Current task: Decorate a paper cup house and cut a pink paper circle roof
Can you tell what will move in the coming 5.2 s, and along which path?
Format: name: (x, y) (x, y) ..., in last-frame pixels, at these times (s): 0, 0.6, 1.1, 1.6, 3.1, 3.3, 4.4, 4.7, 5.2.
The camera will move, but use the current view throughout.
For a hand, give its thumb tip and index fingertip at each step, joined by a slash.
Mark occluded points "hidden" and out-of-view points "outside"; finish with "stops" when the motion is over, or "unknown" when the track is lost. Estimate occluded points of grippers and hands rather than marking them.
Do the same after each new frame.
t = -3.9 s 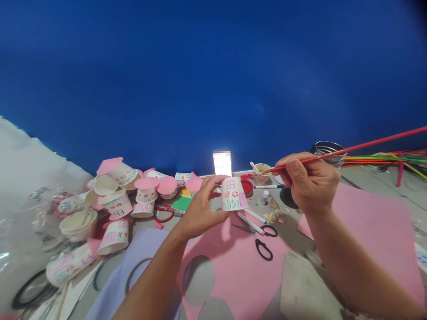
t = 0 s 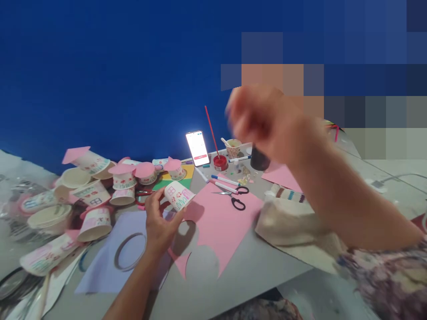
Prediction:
decorated white paper cup: (179, 196) (191, 202) (195, 199) (191, 201) stops
white marker with pink tip: (225, 188) (225, 188) (225, 188) (222, 182) (233, 179) (234, 176) (221, 202) (224, 198) (228, 199)
pink marker cap: hidden hidden hidden hidden (215, 221) (223, 223) (207, 219) (212, 213) (218, 207)
left hand: (183, 205)/(165, 187) (186, 213)/(179, 192) (189, 208)/(187, 190) (195, 211)/(180, 188) (210, 225)/(214, 225) (216, 226)/(219, 226) (203, 218)/(208, 229) (209, 218)/(213, 218) (183, 212)/(188, 208)
right hand: (216, 139)/(232, 164) (246, 201)/(257, 212) (225, 188)/(229, 190) (222, 186)/(221, 187) (224, 178)/(227, 182) (224, 174)/(228, 177) (205, 211)/(211, 211) (220, 192)/(224, 193) (232, 175)/(233, 180)

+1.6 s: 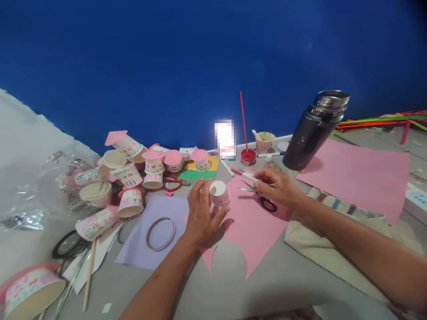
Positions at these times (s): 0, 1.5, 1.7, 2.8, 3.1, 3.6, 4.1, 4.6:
white marker with pink tip: (254, 180) (269, 178) (268, 174) (252, 201) (252, 196) (256, 198) stops
pink marker cap: hidden (239, 218) (247, 222) (233, 216) (237, 210) (244, 204) stops
left hand: (224, 206)/(211, 181) (239, 223)/(241, 224) (245, 225)/(246, 226) (235, 216)/(239, 228) (240, 216)/(242, 216) (215, 207)/(220, 203) (222, 209)/(222, 188) (220, 209)/(220, 187)
right hand: (254, 183)/(252, 184) (263, 176)/(263, 181) (261, 172)/(263, 175) (241, 210)/(244, 211) (253, 191)/(256, 192) (264, 172)/(264, 178) (272, 165)/(269, 157) (265, 172)/(265, 175)

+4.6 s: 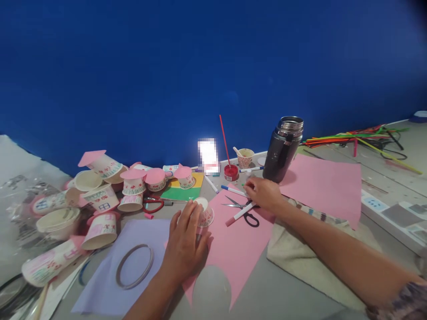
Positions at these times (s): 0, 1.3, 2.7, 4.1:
decorated white paper cup: (204, 212) (203, 220) (207, 212) (210, 222)
white marker with teal end: (236, 191) (236, 191) (237, 194) (253, 195)
blue marker cap: (224, 188) (224, 188) (224, 191) (174, 224)
left hand: (205, 228)/(203, 204) (196, 237)/(197, 214) (199, 223)/(209, 207) (205, 239)/(205, 216)
right hand: (248, 186)/(249, 189) (241, 207)/(243, 213) (246, 195)/(247, 198) (243, 192)/(241, 199)

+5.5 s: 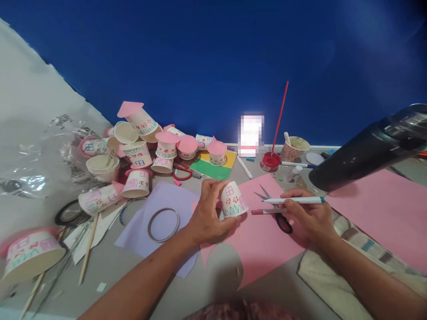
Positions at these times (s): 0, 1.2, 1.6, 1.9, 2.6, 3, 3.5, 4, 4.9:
decorated white paper cup: (233, 200) (233, 201) (237, 201) (237, 202) (237, 203) (237, 204) (235, 205) (236, 210) (236, 210)
white marker with teal end: (295, 200) (280, 203) (283, 208) (282, 210) (278, 209) (276, 213) (278, 213) (274, 218) (276, 217)
left hand: (236, 214)/(230, 182) (241, 223)/(232, 183) (242, 219)/(234, 185) (242, 220)/(236, 187) (245, 222)/(238, 187) (244, 221)/(238, 187) (245, 224)/(238, 188) (251, 234)/(240, 192) (250, 232)/(241, 192)
right hand: (284, 199)/(283, 201) (269, 198)/(265, 203) (269, 204)/(264, 206) (267, 205)/(263, 209) (265, 205)/(262, 210) (260, 209)/(258, 213) (264, 209)/(260, 214) (257, 215)/(256, 219) (259, 213)/(257, 220)

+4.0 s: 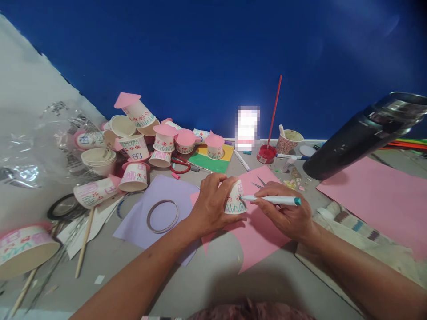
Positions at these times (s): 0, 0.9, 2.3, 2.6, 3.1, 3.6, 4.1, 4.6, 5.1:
decorated white paper cup: (235, 197) (235, 198) (236, 203) (237, 203) (238, 204) (243, 192) (233, 185) (236, 191) (236, 192)
white marker with teal end: (272, 199) (273, 198) (265, 208) (275, 195) (253, 190) (265, 180) (290, 185) (279, 193) (277, 193)
left hand: (250, 220)/(238, 180) (249, 218)/(239, 180) (253, 222)/(243, 186) (252, 229)/(241, 174) (255, 234)/(238, 166) (244, 216)/(234, 167) (231, 199)/(231, 170) (232, 203)/(235, 175) (232, 204)/(237, 175)
right hand: (256, 197)/(254, 202) (258, 196)/(256, 202) (250, 206)/(247, 214) (260, 194)/(253, 189) (245, 230)/(240, 186) (255, 206)/(254, 171) (273, 185)/(266, 182) (266, 192)/(259, 195) (264, 193)/(257, 195)

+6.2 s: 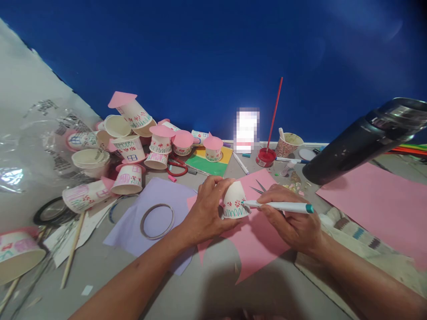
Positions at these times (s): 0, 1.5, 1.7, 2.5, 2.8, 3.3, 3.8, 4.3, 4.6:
decorated white paper cup: (235, 200) (235, 204) (236, 207) (237, 210) (237, 210) (237, 209) (235, 208) (242, 197) (236, 193)
white marker with teal end: (279, 205) (280, 205) (273, 213) (268, 219) (268, 220) (267, 219) (260, 194) (264, 185) (274, 184)
left hand: (242, 217)/(237, 183) (245, 220)/(239, 186) (250, 228)/(240, 190) (246, 226)/(240, 192) (245, 227)/(240, 192) (245, 227)/(240, 191) (254, 239)/(238, 178) (246, 224)/(236, 175) (231, 208)/(232, 178)
right hand: (264, 204)/(256, 207) (263, 202)/(258, 206) (257, 211)/(250, 215) (251, 218)/(245, 220) (250, 219)/(245, 222) (250, 217)/(245, 221) (245, 217)/(245, 188) (251, 211)/(251, 179) (260, 199)/(262, 172)

